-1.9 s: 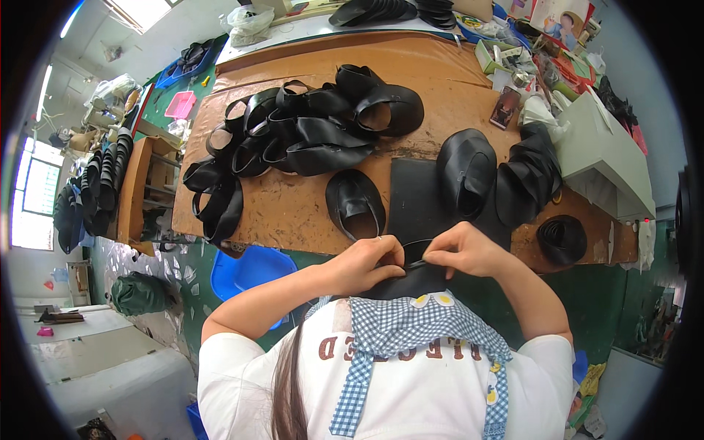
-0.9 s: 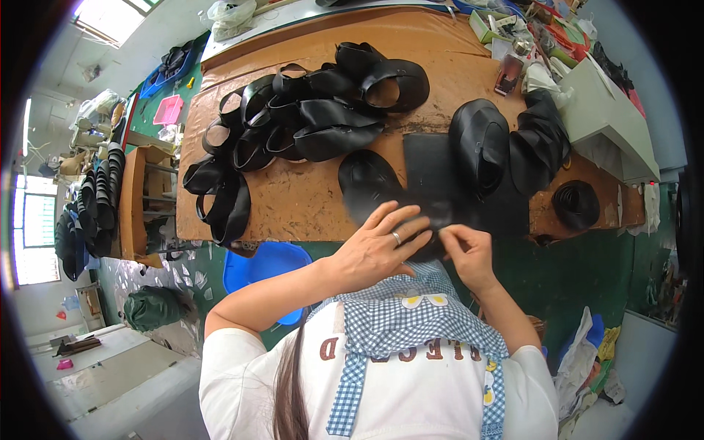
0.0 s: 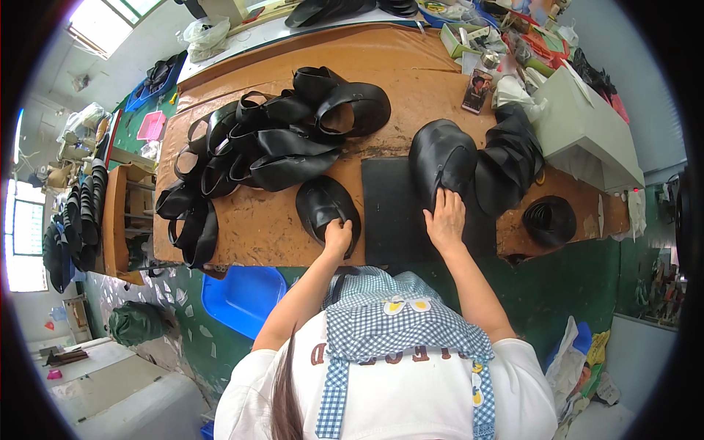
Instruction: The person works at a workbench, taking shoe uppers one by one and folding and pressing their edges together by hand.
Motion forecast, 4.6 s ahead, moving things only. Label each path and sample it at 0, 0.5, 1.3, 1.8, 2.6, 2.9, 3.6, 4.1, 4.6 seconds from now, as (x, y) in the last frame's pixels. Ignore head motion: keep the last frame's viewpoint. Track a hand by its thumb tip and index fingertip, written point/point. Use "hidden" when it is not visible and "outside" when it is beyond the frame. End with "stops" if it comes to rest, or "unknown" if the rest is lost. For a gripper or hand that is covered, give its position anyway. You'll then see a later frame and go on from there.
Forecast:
black leather shoe upper: (443, 159) (444, 137) (435, 143) stops
black leather shoe upper: (327, 210) (338, 221) (365, 284) (363, 275) (367, 279) (373, 290) (369, 286) (367, 287) (376, 286)
left hand: (349, 221)/(342, 221) (330, 242)/(331, 231) (369, 289)/(363, 279) (362, 272)/(365, 266) (365, 276)/(368, 268) (369, 289)/(373, 284) (366, 277)/(368, 266) (368, 278)/(367, 268) (366, 293)/(376, 283)
right hand: (430, 210)/(442, 188) (423, 170)/(430, 147) (380, 292)/(376, 255) (381, 279)/(383, 270) (386, 270)/(387, 265) (383, 290)/(383, 283) (384, 279)/(379, 269) (385, 274)/(382, 269) (389, 272)/(383, 277)

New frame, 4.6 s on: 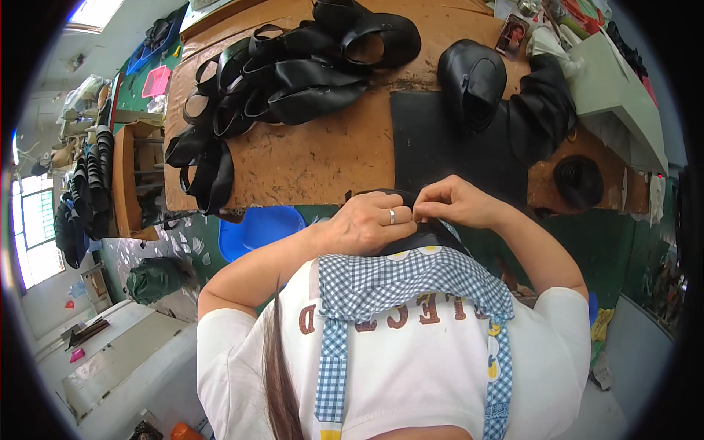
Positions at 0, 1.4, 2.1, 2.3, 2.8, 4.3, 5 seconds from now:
black leather shoe upper: (416, 229) (388, 220) (402, 230) (399, 224) (388, 219) (395, 222) (388, 222)
left hand: (399, 235)/(412, 225) (380, 217)/(374, 207) (391, 220)/(387, 207) (387, 219)/(386, 206) (398, 214)/(394, 203) (389, 222)/(382, 209) (397, 215)/(395, 205)
right hand: (424, 213)/(417, 219) (396, 204)/(397, 212) (399, 212)/(394, 218) (409, 204)/(405, 211) (407, 201)/(406, 210) (408, 205)/(404, 209) (403, 206)/(400, 213)

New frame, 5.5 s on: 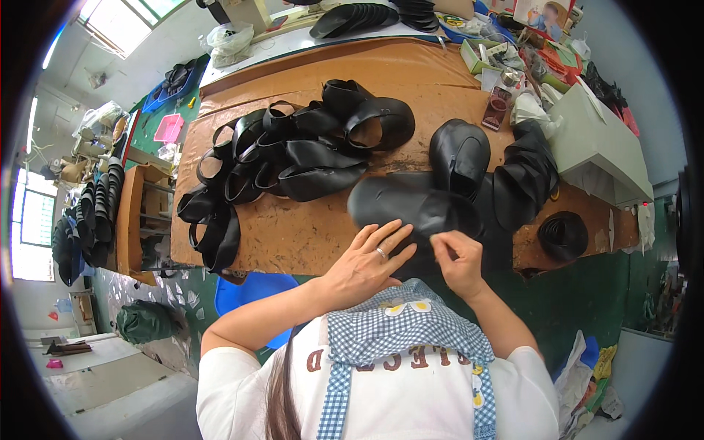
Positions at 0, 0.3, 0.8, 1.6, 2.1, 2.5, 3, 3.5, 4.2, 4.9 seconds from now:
black leather shoe upper: (416, 206) (462, 164) stops
black leather shoe upper: (215, 236) (215, 236) (215, 236) (215, 236) (215, 236) (215, 236) (215, 236) (213, 224) (242, 230) (271, 227)
black leather shoe upper: hidden hidden hidden hidden hidden hidden hidden (229, 225) (264, 234) (299, 232)
left hand: (398, 283)/(413, 250) (410, 269)/(421, 239) (358, 272)/(359, 250) (376, 276)/(378, 255) (368, 280)/(367, 261) (357, 277)/(356, 257) (330, 260)/(328, 244) (229, 243)/(221, 247) (268, 248)/(259, 250) (305, 254)/(290, 255)
right hand: (438, 238)/(437, 239) (447, 206)/(451, 207) (444, 240)/(434, 229) outside/(424, 430) (326, 425)/(313, 414) (296, 367)/(284, 340) (151, 292)/(135, 263) (241, 280)/(225, 251) (384, 274)/(379, 268) (333, 371)/(266, 313)

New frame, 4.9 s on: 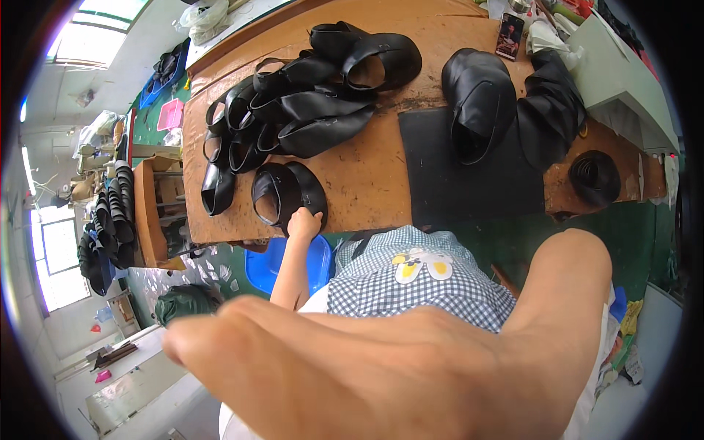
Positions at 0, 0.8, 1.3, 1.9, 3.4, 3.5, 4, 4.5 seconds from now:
black leather shoe upper: (278, 195) (276, 198) (268, 198) (261, 169) (408, 285) (406, 280) (409, 292) (424, 299)
black leather shoe upper: (308, 195) (310, 201) (304, 198) (287, 221) stops
left hand: (322, 214)/(307, 218) (299, 212)/(279, 202) (285, 215)/(279, 213) (288, 215)/(281, 207) (418, 250)/(416, 235) (417, 248)/(418, 235) (423, 241)/(424, 232) (416, 267)/(425, 261)
right hand: (315, 388)/(227, 330) (396, 228)/(389, 223) (331, 231)/(312, 224) (351, 206)/(339, 195) (429, 262)/(438, 251) (429, 254)/(441, 245) (440, 247)/(443, 237) (439, 256)/(433, 253)

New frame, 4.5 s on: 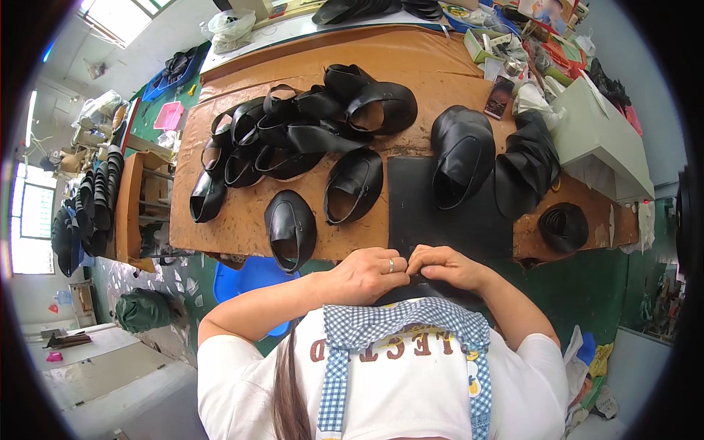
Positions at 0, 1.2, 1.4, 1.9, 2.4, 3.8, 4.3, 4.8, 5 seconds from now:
black leather shoe upper: (416, 290) (407, 285) (403, 272) (403, 277) (404, 285) (391, 280) stops
left hand: (396, 288)/(405, 282) (392, 281)/(388, 269) (384, 274)/(379, 263) (389, 279)/(382, 269) (401, 276)/(397, 265) (392, 277)/(385, 266) (393, 277)/(386, 265) (393, 272)/(388, 260) (394, 272)/(390, 260)
right hand: (417, 281)/(411, 279) (395, 269)/(397, 277) (405, 263)/(406, 271) (404, 266)/(402, 273) (407, 269)/(403, 275) (414, 265)/(411, 266) (411, 263)/(408, 264) (410, 258)/(407, 263) (403, 261)/(400, 266)

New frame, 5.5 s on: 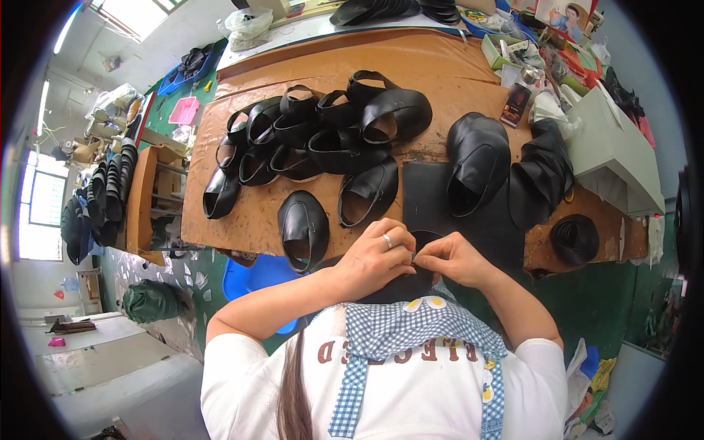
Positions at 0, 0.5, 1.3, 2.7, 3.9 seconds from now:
black leather shoe upper: (398, 277) (446, 193) (478, 162) stops
black leather shoe upper: (368, 192) (368, 192) (371, 187) (412, 285) (421, 295)
left hand: (408, 273)/(406, 262) (409, 267)/(425, 228) (368, 184)/(375, 184) (405, 275)/(403, 264) (410, 289)/(409, 277)
right hand: (415, 262)/(412, 268) (468, 228)/(466, 229) (432, 219)/(434, 221) (419, 285)/(427, 278) (417, 281)/(414, 279)

